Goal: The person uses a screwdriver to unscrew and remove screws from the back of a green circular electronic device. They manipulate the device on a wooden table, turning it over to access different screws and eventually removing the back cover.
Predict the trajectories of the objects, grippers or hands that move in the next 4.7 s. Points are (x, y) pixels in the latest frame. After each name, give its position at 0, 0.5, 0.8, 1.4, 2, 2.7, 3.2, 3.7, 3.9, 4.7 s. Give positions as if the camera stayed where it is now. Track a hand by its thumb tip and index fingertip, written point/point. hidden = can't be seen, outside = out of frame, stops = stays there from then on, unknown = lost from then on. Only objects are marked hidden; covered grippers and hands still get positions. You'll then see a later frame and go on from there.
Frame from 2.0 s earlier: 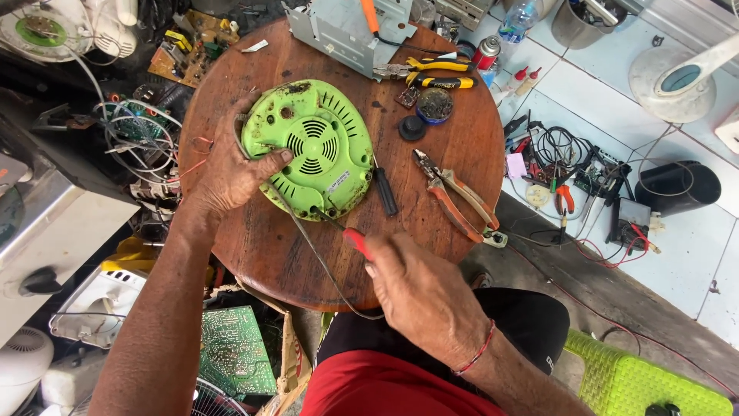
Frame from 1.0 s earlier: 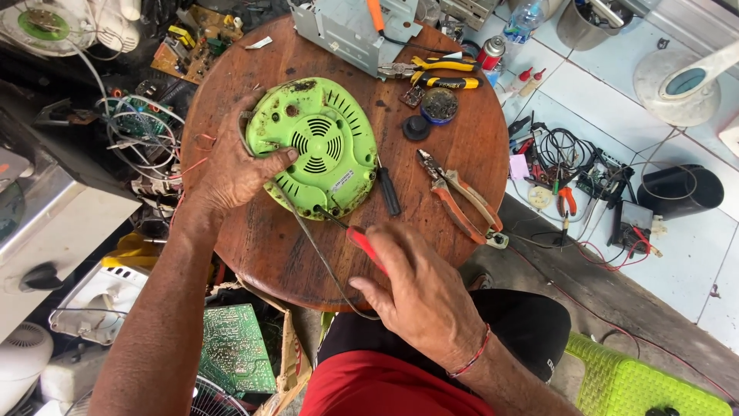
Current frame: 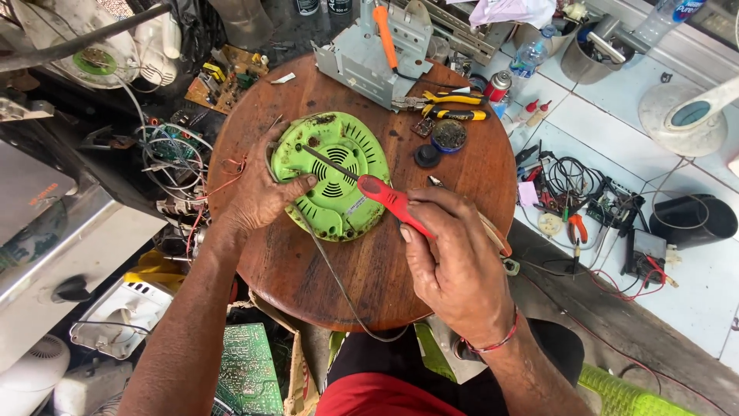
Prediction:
green round appliance base with cord: (331, 174) (331, 174) (332, 173) (330, 174) (330, 173) (348, 156) (339, 141) (343, 127) (347, 126) (336, 117)
red-handled screwdriver: (375, 190) (352, 189) (347, 185) (357, 184) (357, 191) (462, 250) (433, 255) (407, 198) (470, 194) (437, 210)
left hand: (313, 179)/(284, 126) (314, 179)/(286, 125) (314, 179)/(286, 124) (314, 179)/(284, 125) (315, 181)/(288, 127) (345, 196)/(375, 178) (336, 178)/(347, 149) (322, 172)/(349, 122) (320, 167)/(351, 119) (339, 147)/(294, 75)
right hand: (407, 228)/(412, 207) (365, 231)/(381, 193) (379, 240)/(356, 202) (376, 222)/(383, 186) (375, 234)/(379, 196) (497, 275)/(495, 264) (433, 284)/(444, 259) (404, 229)/(407, 207) (427, 221)/(438, 204) (429, 249)/(439, 219)

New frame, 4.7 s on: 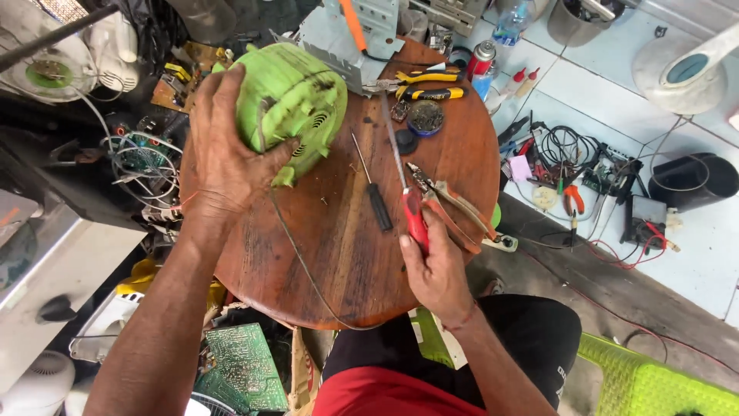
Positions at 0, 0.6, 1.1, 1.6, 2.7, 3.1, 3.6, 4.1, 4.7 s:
green round appliance base with cord: (291, 110) (261, 126) (241, 145) (241, 147) (252, 158) (252, 158) (252, 157) (252, 157) (254, 123)
red-handled screwdriver: (410, 199) (407, 228) (382, 203) (362, 203) (340, 248) (320, 243) (319, 239) (330, 236) (417, 231)
left hand: (298, 141)/(239, 68) (270, 168)/(203, 106) (263, 210)/(193, 136) (258, 201)/(192, 143) (227, 189)/(178, 153) (232, 186)/(174, 153) (231, 185)/(174, 152) (241, 191)/(170, 150) (284, 193)/(190, 146)
right hand: (404, 240)/(414, 207) (407, 262)/(410, 237) (361, 232)/(387, 195) (360, 241)/(367, 213) (353, 279)/(364, 258) (325, 271)/(335, 256) (329, 271)/(323, 242) (346, 266)/(339, 244) (433, 262)/(429, 238)

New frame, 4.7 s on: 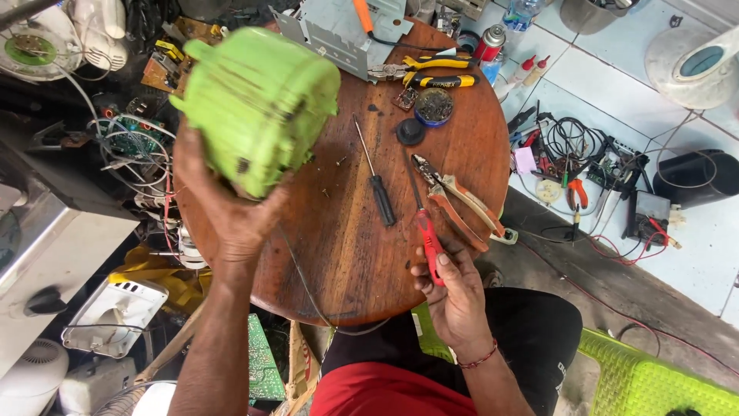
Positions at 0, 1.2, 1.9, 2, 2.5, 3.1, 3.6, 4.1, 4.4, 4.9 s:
green round appliance base with cord: (260, 110) (271, 120) (210, 116) (184, 139) (184, 188) (186, 192) (188, 200) (183, 210) (221, 199) (281, 204)
red-handled screwdriver: (424, 225) (399, 231) (359, 270) (352, 272) (357, 265) (357, 265) (357, 265) (347, 257) (376, 266) (402, 299)
small loose screws: (331, 178) (331, 178) (331, 178) (331, 178) (333, 158) hidden hidden (353, 143) stops
left hand: (291, 186)/(191, 133) (301, 189)/(235, 147) (224, 167)/(111, 152) (197, 186)/(76, 187) (180, 228)/(82, 230) (175, 228)/(86, 219) (177, 235)/(89, 228) (162, 250)/(75, 244) (196, 233)/(144, 217) (258, 233)/(193, 189)
right hand: (441, 259)/(437, 234) (404, 262)/(407, 235) (375, 292)/(363, 263) (368, 292)/(351, 265) (315, 203)/(307, 201) (310, 141)/(323, 135) (342, 176)/(348, 170) (342, 259)/(353, 234) (383, 280)/(391, 267) (406, 327)/(395, 297)

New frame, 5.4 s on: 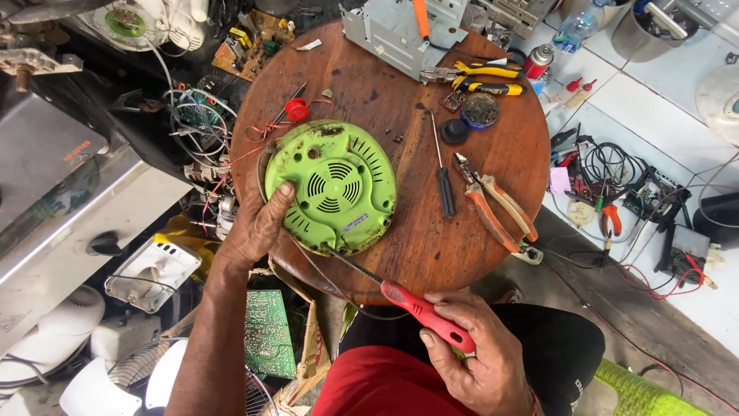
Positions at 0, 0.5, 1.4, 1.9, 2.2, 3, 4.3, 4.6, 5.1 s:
green round appliance base with cord: (330, 187) (322, 184) (335, 180) (338, 175) stops
red-handled screwdriver: (396, 295) (369, 266) (341, 230) (363, 212) (358, 215) (348, 223) (355, 224) (365, 219) (370, 222)
left hand: (290, 184)/(281, 138) (274, 177)/(278, 139) (297, 184)/(272, 145) (306, 181)/(273, 157) (307, 181)/(275, 155) stops
right hand: (423, 334)/(437, 309) (383, 319)/(403, 288) (345, 267)/(355, 239) (375, 229)/(378, 223) (388, 253)/(355, 221) (371, 259)/(359, 230) (373, 265)/(365, 225) (375, 251)/(397, 226) (379, 253)/(395, 241)

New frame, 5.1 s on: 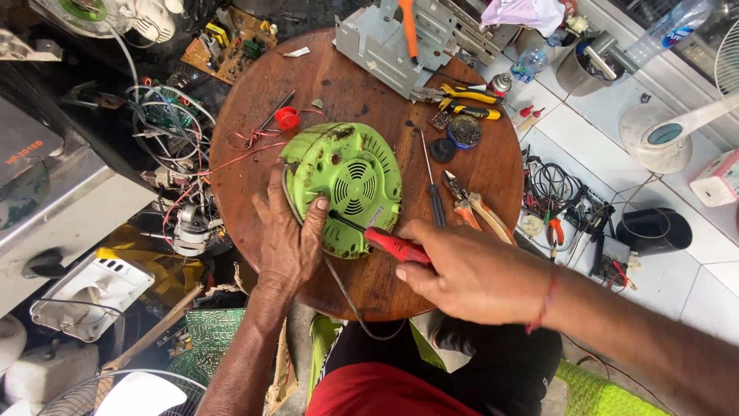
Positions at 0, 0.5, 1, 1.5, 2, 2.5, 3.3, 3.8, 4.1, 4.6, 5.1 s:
red-handled screwdriver: (380, 239) (379, 222) (369, 214) (388, 229) (391, 222) (386, 217) (396, 219) stops
left hand: (321, 197)/(277, 162) (324, 200)/(280, 156) (328, 200)/(282, 155) (342, 208)/(283, 159) (342, 209)/(282, 157) (343, 211)/(282, 159) (347, 208)/(285, 157) (346, 213)/(284, 160) stops
right hand: (398, 272)/(408, 258) (428, 226)/(391, 206) (413, 220)/(375, 205) (412, 254)/(405, 244) (421, 220)/(416, 205) (445, 224)/(385, 210) (427, 253)/(429, 196) (446, 245)/(409, 225) (438, 225)/(420, 246) (454, 214)/(432, 242) (438, 269)/(422, 205)

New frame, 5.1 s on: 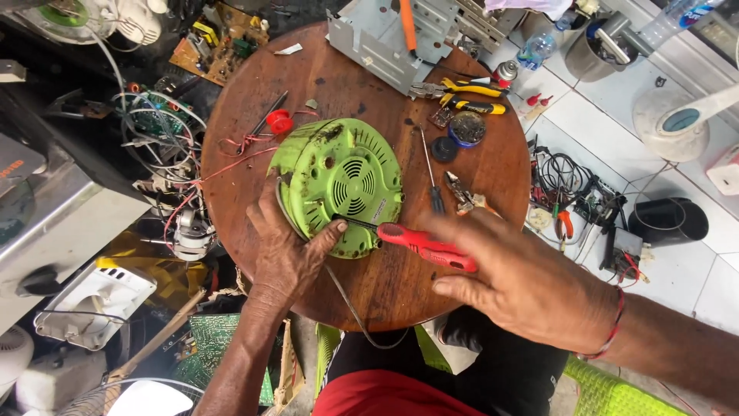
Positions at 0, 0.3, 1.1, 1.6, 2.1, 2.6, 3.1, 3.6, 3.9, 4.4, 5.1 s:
right hand: (438, 288)/(420, 219) (446, 270)/(433, 231) (430, 257)/(418, 261) (442, 262)/(435, 246) (452, 250)/(438, 248) (443, 262)/(441, 213) (435, 268)/(442, 206) (426, 262)/(443, 232) (415, 278)/(451, 223) (444, 273)/(410, 257) (419, 275)/(429, 230)

